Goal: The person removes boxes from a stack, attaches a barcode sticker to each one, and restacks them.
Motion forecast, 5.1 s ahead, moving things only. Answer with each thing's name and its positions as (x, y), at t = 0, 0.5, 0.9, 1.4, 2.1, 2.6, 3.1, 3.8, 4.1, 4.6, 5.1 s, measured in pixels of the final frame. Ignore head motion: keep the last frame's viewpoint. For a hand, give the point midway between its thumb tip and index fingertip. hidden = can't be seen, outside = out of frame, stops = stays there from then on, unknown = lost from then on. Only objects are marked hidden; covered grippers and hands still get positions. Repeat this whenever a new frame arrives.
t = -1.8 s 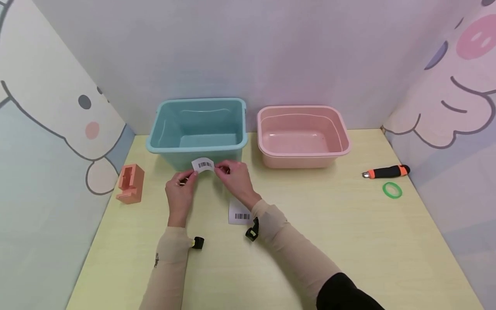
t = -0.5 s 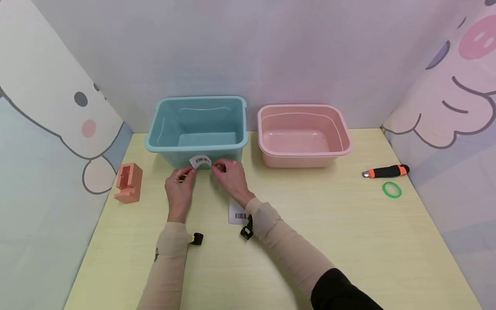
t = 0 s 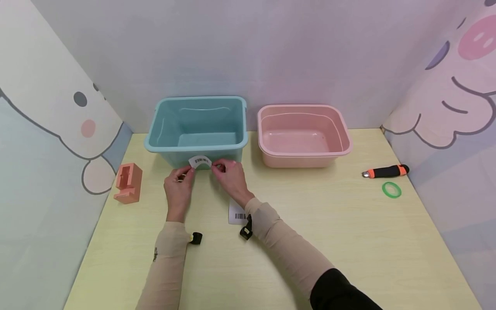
left hand: (190, 168) (189, 167) (189, 167) (188, 167) (195, 169) (193, 165) (194, 165) (201, 172) (209, 180) (218, 194) (223, 209)
right hand: (210, 168) (212, 167) (215, 165) (210, 167) (209, 167) (208, 167) (207, 168) (227, 169) (241, 176) (257, 191) (261, 206)

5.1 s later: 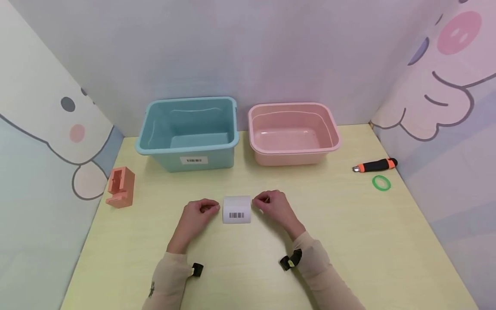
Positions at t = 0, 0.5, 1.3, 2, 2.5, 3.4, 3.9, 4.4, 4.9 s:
white barcode sticker: (236, 215) (237, 215) (237, 215) (238, 210) (239, 205) stops
white sticker backing sheet: (237, 209) (237, 209) (237, 208) (239, 203) (239, 198) stops
left hand: (217, 209) (222, 220) (223, 220) (225, 214) (226, 209) (222, 201) stops

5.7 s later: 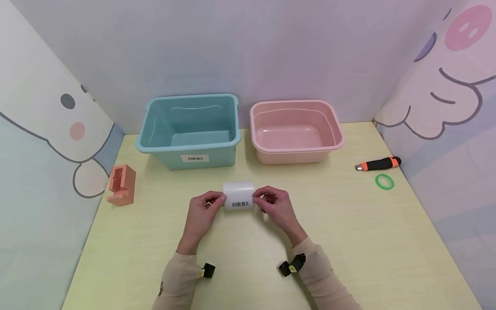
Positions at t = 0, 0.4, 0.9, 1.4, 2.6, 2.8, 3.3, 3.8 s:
white barcode sticker: (240, 203) (239, 204) (236, 203) (234, 199) (234, 203) (235, 202) (244, 195) (247, 192)
white sticker backing sheet: (239, 195) (237, 194) (235, 194) (234, 194) (231, 197) (230, 197) (226, 198) (228, 202)
left hand: (225, 199) (224, 199) (220, 198) (218, 197) (215, 200) stops
right hand: (254, 200) (252, 200) (249, 202) (248, 205) (249, 202) (251, 201) (260, 195) (263, 192)

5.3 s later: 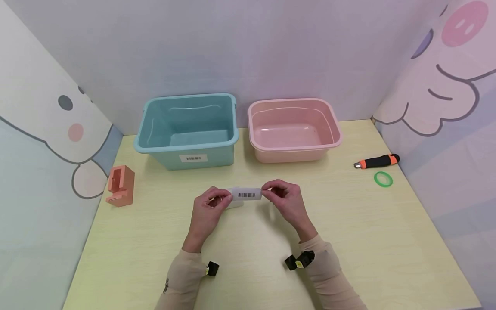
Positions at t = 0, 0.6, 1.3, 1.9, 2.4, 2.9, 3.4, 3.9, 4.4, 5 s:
white barcode sticker: (246, 195) (247, 192) (255, 189) (274, 178) (286, 169) (293, 164) (297, 160) stops
left hand: (231, 198) (231, 197) (240, 193) (262, 184) (277, 174) (284, 168) (289, 166) stops
right hand: (262, 193) (263, 192) (270, 192) (289, 180) (299, 174) (304, 170) (307, 165) stops

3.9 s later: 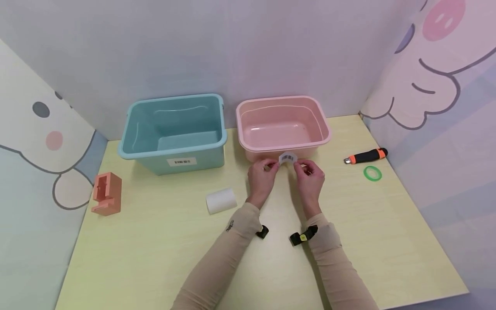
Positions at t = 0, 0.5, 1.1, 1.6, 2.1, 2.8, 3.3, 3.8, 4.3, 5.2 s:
left hand: (279, 163) (281, 163) (278, 163) (274, 162) (278, 163) (281, 163) (281, 163) (274, 161) (253, 162) (209, 172)

